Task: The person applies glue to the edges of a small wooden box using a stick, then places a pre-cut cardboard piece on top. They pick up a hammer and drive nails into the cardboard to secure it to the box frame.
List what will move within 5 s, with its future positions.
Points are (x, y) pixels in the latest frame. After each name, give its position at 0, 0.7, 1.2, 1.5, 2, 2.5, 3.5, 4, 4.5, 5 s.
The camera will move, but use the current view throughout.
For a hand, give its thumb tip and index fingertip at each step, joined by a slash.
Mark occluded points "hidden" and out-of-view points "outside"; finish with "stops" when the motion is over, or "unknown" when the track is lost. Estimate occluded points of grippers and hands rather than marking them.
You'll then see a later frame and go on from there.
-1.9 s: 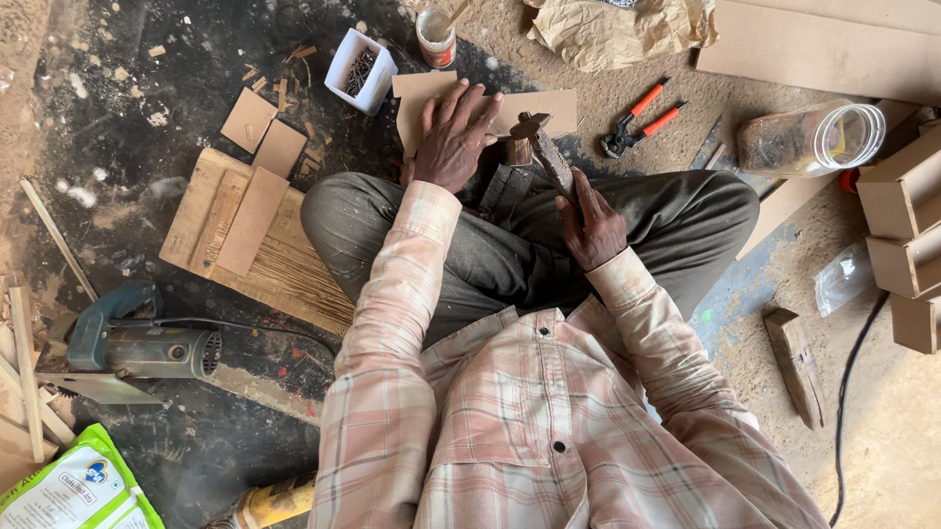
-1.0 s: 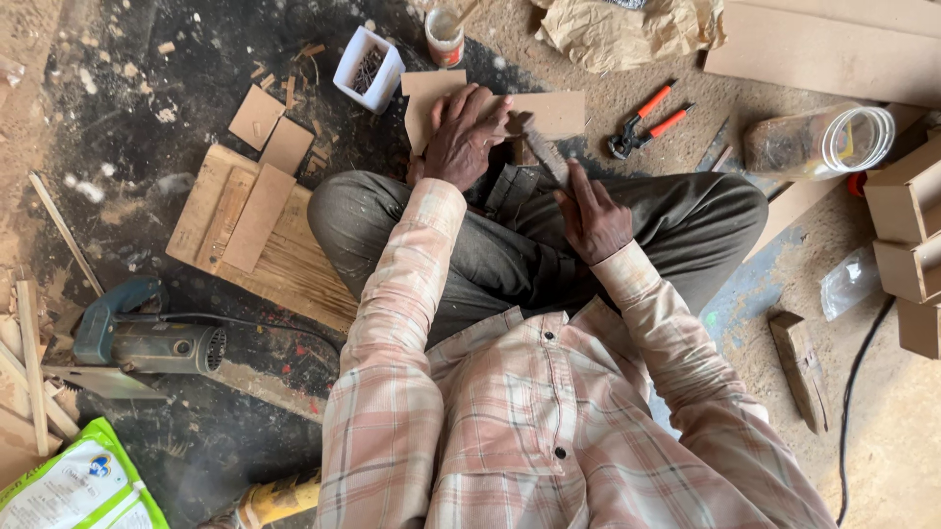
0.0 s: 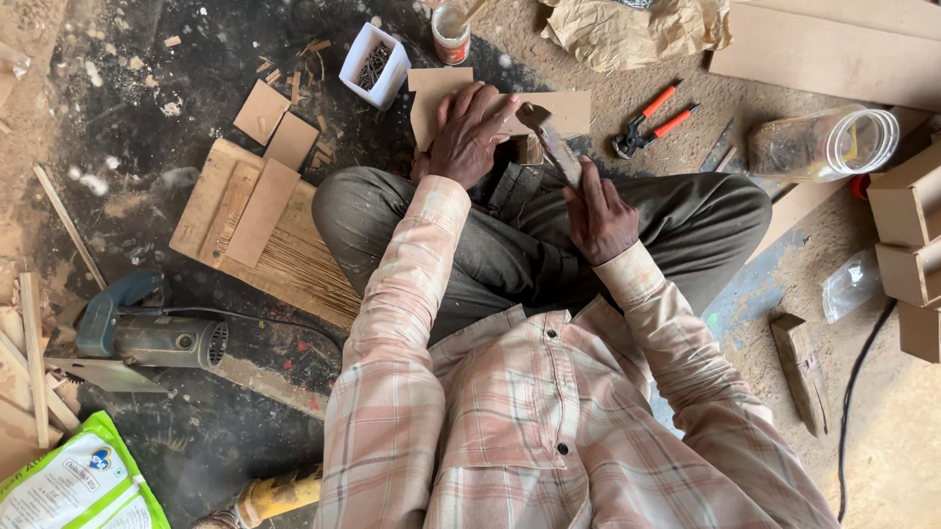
hammer with wooden handle: (553, 143) (545, 147) (599, 149) (589, 150) (589, 150) (588, 150) (647, 90) (635, 100) (631, 108) (630, 111)
wooden box frame with cut-out cardboard panel: (503, 113) (507, 114) (492, 113) (498, 116) (513, 121) (513, 119) (514, 122) (531, 126) (533, 134) (539, 136)
left hand: (494, 137)/(514, 98) (492, 133)/(516, 94) (455, 151)/(397, 97) (445, 144)/(414, 110) (460, 152)/(432, 123) (458, 154)/(432, 131) (459, 156)/(436, 135) (480, 102)/(475, 86) outside outside
right hand: (567, 191)/(583, 154) (568, 192)/(581, 155) (599, 201)/(620, 171) (593, 200)/(614, 170) (591, 199)/(612, 169) (590, 200)/(611, 169) (592, 131)/(637, 113) (586, 138)/(626, 126) (583, 146)/(621, 132) (580, 149)/(615, 137)

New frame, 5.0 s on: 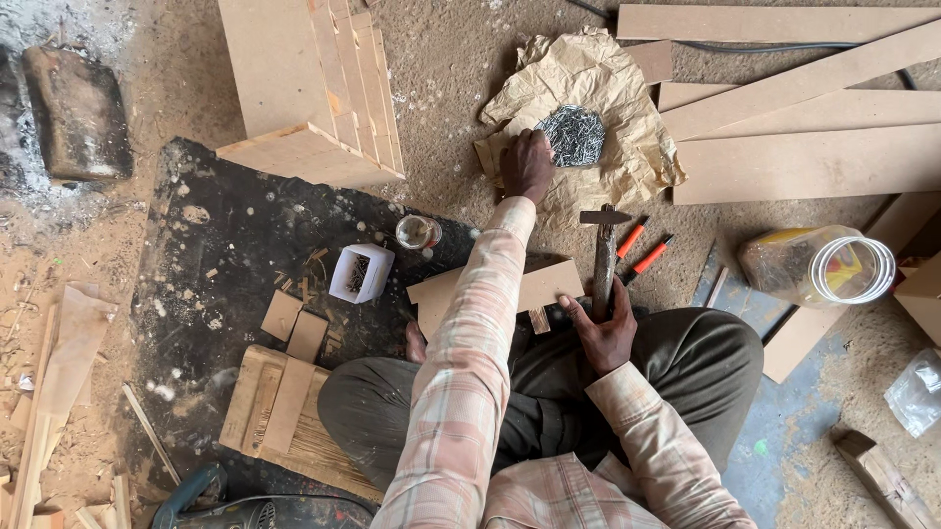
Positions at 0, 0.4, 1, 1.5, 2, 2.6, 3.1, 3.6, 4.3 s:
hammer with wooden handle: (604, 253) (601, 254) (606, 244) (609, 238) (610, 239) (611, 242) (604, 250) (491, 320) (491, 320)
wooden box frame with cut-out cardboard panel: (522, 289) (515, 291) (502, 291) (498, 287) (500, 282) (499, 281) (499, 284) (505, 282) (506, 282)
left hand: (546, 151)/(545, 134) (543, 154)/(553, 139) (485, 223)/(490, 212) (441, 310)/(440, 303) (452, 308)/(445, 299) (452, 306)/(440, 300) (457, 306)/(441, 300) (462, 306)/(446, 299) (464, 305)/(447, 299)
right hand: (563, 298)/(597, 277) (560, 300)/(600, 273) (568, 292)/(599, 267) (571, 279)/(597, 270) (571, 279)/(600, 268) (571, 278)/(601, 264) (599, 304)/(616, 270) (526, 357)/(525, 323) (526, 357)/(525, 323)

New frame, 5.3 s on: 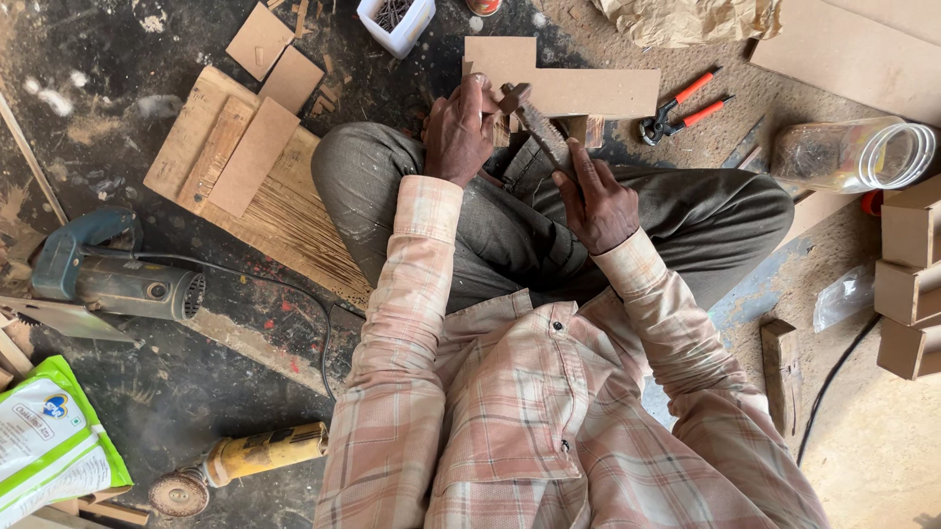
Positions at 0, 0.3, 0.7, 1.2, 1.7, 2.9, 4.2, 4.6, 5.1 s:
left hand: (492, 117)/(484, 84) (493, 112)/(481, 79) (495, 115)/(484, 81) (494, 118)/(479, 83) (495, 107)/(484, 80) (485, 85)/(462, 70) (492, 81)/(475, 78) (491, 81)/(486, 77) (487, 80)/(476, 70)

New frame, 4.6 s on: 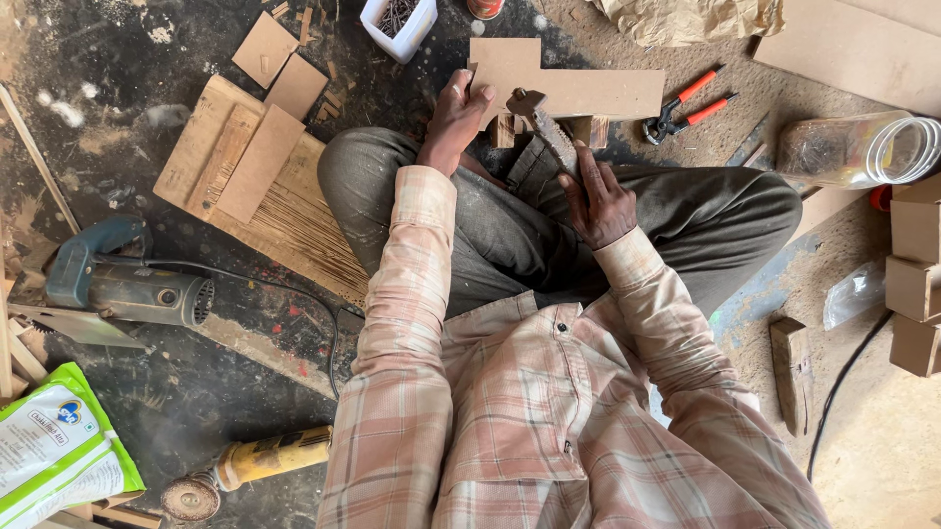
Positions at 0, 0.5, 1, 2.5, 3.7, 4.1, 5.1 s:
hammer with wooden handle: (544, 126) (553, 122) (554, 125) (538, 122) (535, 124) (536, 118) (582, 114)
right hand: (563, 176)/(582, 139) (567, 173)/(586, 137) (567, 176)/(583, 140) (561, 174)/(577, 137) (561, 175)/(577, 136) (564, 175)/(579, 134) (590, 172)/(612, 135)

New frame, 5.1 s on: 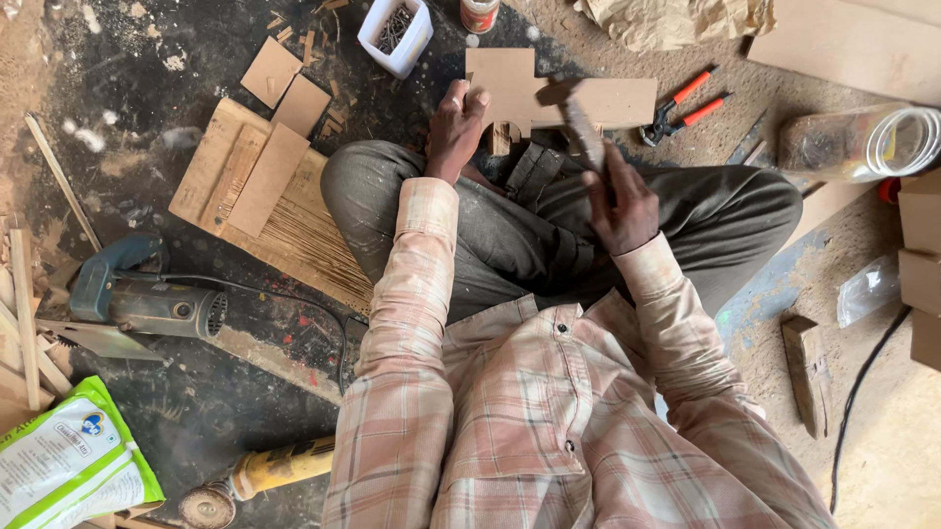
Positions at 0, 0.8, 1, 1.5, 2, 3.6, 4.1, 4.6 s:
hammer with wooden handle: (576, 119) (671, 118) (698, 116) (709, 120) (658, 76) (680, 111) (675, 104) (674, 99)
wooden box frame with cut-out cardboard panel: (551, 100) (545, 102) (541, 103) (544, 97) (513, 104) (555, 104) stops
left hand: (486, 89)/(472, 83) (472, 96)/(460, 87) (469, 99)/(449, 90) (541, 136)/(563, 77) (484, 132)/(521, 85) unknown
right hand: (587, 176)/(607, 138) (657, 169)/(662, 145) (666, 166)/(663, 159) (661, 164)/(665, 152) (620, 119)/(630, 102) (643, 144)/(642, 134) (640, 138)/(638, 125) (634, 135)/(636, 127)

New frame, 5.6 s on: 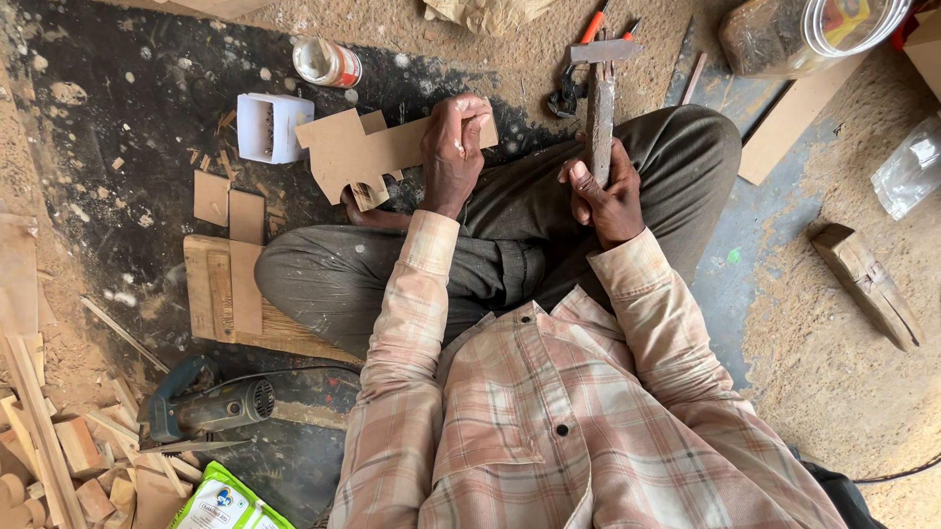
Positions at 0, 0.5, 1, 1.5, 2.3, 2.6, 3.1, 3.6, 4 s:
hammer with wooden handle: (601, 96) (600, 97) (598, 96) (582, 106) (537, 125) (538, 127) (537, 123) (542, 123) (531, 125)
left hand: (476, 113)/(473, 106) (476, 113)/(470, 105) (477, 114)/(470, 101) (478, 115)/(472, 103) (491, 114)/(481, 96) (492, 114)/(481, 99) (491, 111)/(481, 95) (510, 140)/(477, 96) (511, 142)/(485, 100)
right hand: (576, 165)/(580, 139) (574, 164)/(577, 137) (576, 163)/(578, 137) (584, 164)/(584, 127) (562, 179)/(576, 127) stops

